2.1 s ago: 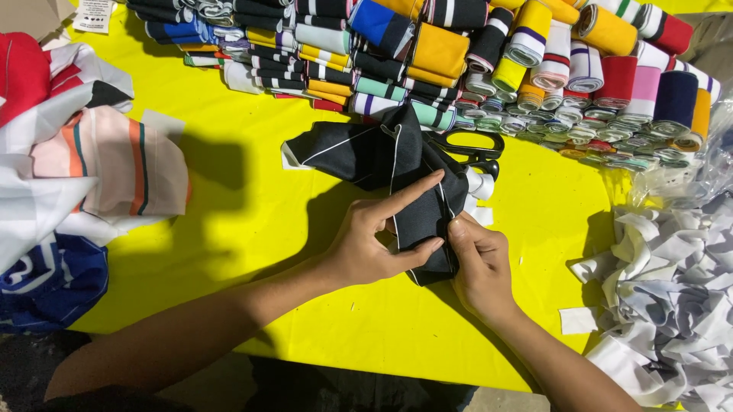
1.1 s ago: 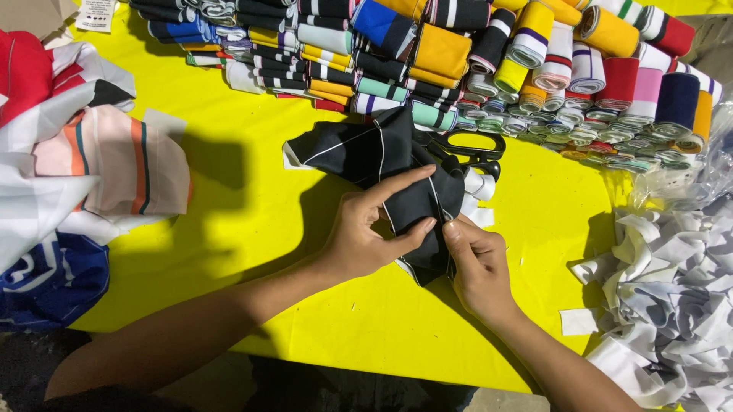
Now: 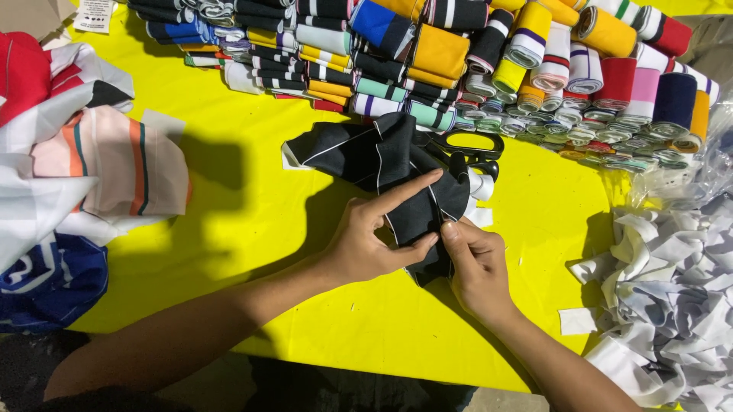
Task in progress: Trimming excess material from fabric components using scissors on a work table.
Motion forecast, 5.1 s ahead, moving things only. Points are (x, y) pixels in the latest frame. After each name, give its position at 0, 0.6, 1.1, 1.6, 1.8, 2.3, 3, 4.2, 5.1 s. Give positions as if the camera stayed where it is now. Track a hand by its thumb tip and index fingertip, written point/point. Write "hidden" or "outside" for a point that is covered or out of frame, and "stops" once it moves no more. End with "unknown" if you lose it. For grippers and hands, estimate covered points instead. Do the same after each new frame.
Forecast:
small thread snips: (444, 219) (442, 218) (439, 216) (442, 183) (441, 189) (442, 197) stops
left hand: (437, 237)/(446, 168) (426, 224)/(440, 174) (421, 221)/(437, 171) (428, 196)/(442, 142) (426, 199)/(441, 143) (428, 202)/(444, 143) (429, 203)/(441, 138) (429, 209)/(440, 144) (433, 210)/(449, 139)
right hand: (451, 228)/(422, 236) (448, 228)/(423, 250) (444, 225)/(418, 247) (442, 189)/(414, 208) (449, 201)/(429, 215) (450, 208)/(428, 229) (448, 206)/(424, 223) (446, 204)/(420, 217) (455, 209)/(430, 219)

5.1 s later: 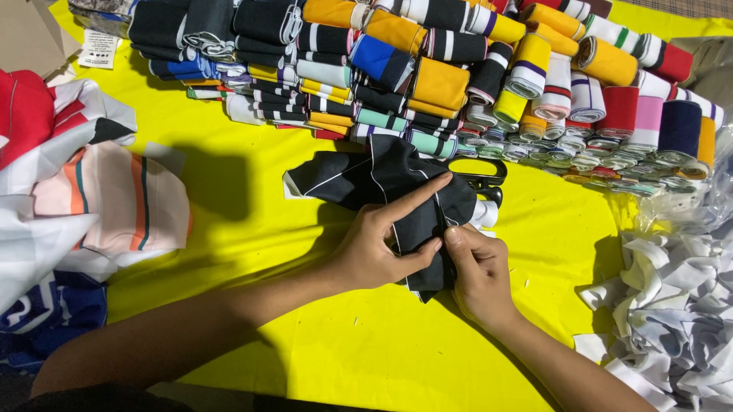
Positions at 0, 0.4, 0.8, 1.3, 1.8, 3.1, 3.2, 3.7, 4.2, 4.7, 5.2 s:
left hand: (437, 242)/(452, 172) (427, 213)/(430, 169) (430, 226)/(438, 176) (430, 233)/(440, 170) (431, 234)/(443, 173) (435, 247)/(451, 179) (433, 248)/(452, 180) (425, 217)/(432, 165) (430, 232)/(442, 178) (434, 239)/(447, 179) (426, 226)/(437, 175)
right hand: (459, 235)/(434, 247) (457, 234)/(436, 261) (453, 233)/(443, 274) (457, 235)/(440, 272) (454, 235)/(435, 270) (454, 235)/(434, 266) (453, 236)/(434, 268) (458, 235)/(439, 267) (453, 236)/(438, 274) (454, 236)/(446, 281) (447, 233)/(447, 282)

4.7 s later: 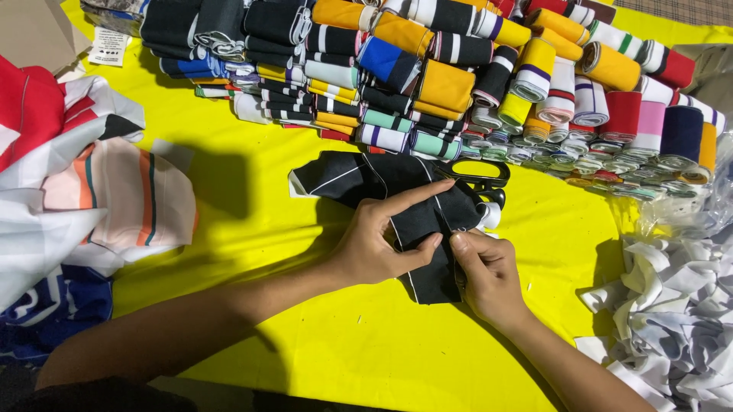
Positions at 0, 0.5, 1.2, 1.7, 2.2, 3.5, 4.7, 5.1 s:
left hand: (438, 238)/(452, 180) (430, 225)/(442, 175) (434, 222)/(437, 177) (438, 229)/(446, 178) (437, 239)/(449, 183) (433, 218)/(439, 173) (440, 247)/(457, 191) (441, 250)/(461, 191)

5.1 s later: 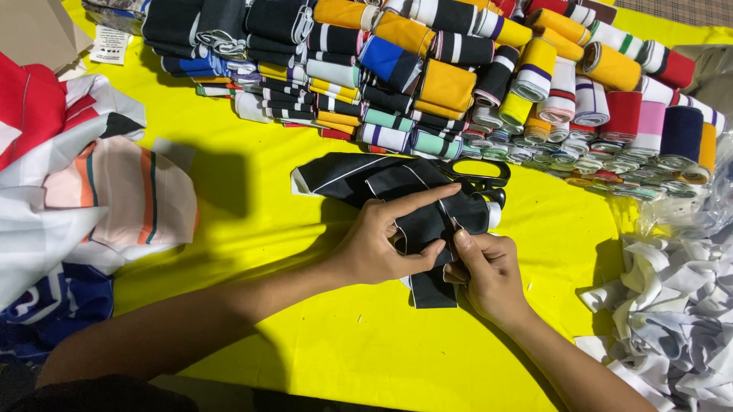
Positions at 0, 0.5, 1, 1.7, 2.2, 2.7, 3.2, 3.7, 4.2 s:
left hand: (440, 248)/(460, 189) (434, 216)/(437, 174) (437, 234)/(446, 190) (435, 242)/(447, 194) (439, 248)/(454, 193) (436, 221)/(448, 176) (441, 232)/(451, 182) (444, 228)/(455, 177) (434, 213)/(435, 171)
right hand: (459, 233)/(447, 270) (458, 230)/(455, 274) (456, 236)/(442, 271) (458, 239)/(435, 249) (460, 240)/(438, 249) (461, 235)/(441, 263) (462, 240)/(441, 252) (463, 237)/(443, 243) (461, 234)/(443, 253)

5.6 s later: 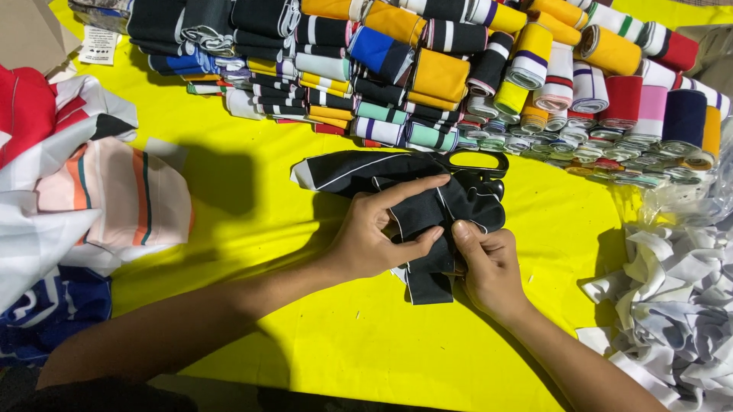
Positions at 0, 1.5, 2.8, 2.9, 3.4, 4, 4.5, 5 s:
left hand: (436, 232)/(446, 180) (431, 229)/(440, 183) (434, 241)/(449, 187) (435, 243)/(450, 187) (437, 241)/(450, 183) (440, 236)/(453, 174) (440, 233)/(453, 167) (433, 216)/(439, 172)
right hand: (456, 226)/(475, 263) (458, 231)/(444, 262) (458, 229)/(446, 262) (458, 229)/(447, 260) (458, 230)/(446, 264) (461, 228)/(454, 267) stops

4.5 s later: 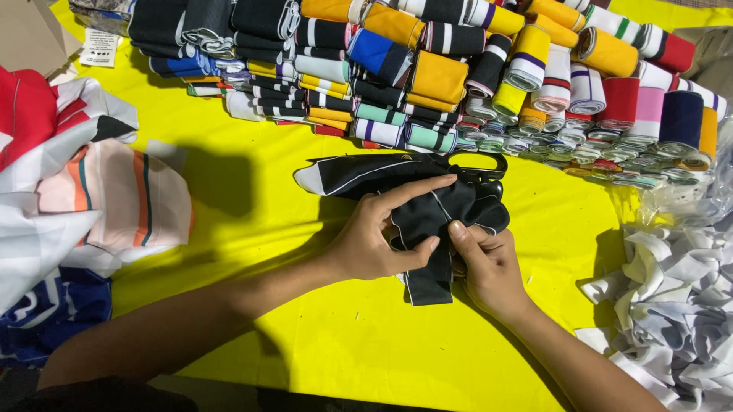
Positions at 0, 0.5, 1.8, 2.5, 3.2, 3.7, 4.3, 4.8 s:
left hand: (439, 234)/(452, 168) (432, 218)/(438, 173) (435, 234)/(444, 181) (436, 237)/(447, 180) (434, 224)/(440, 176) (434, 223)/(443, 178) (433, 218)/(443, 176) (431, 212)/(434, 166)

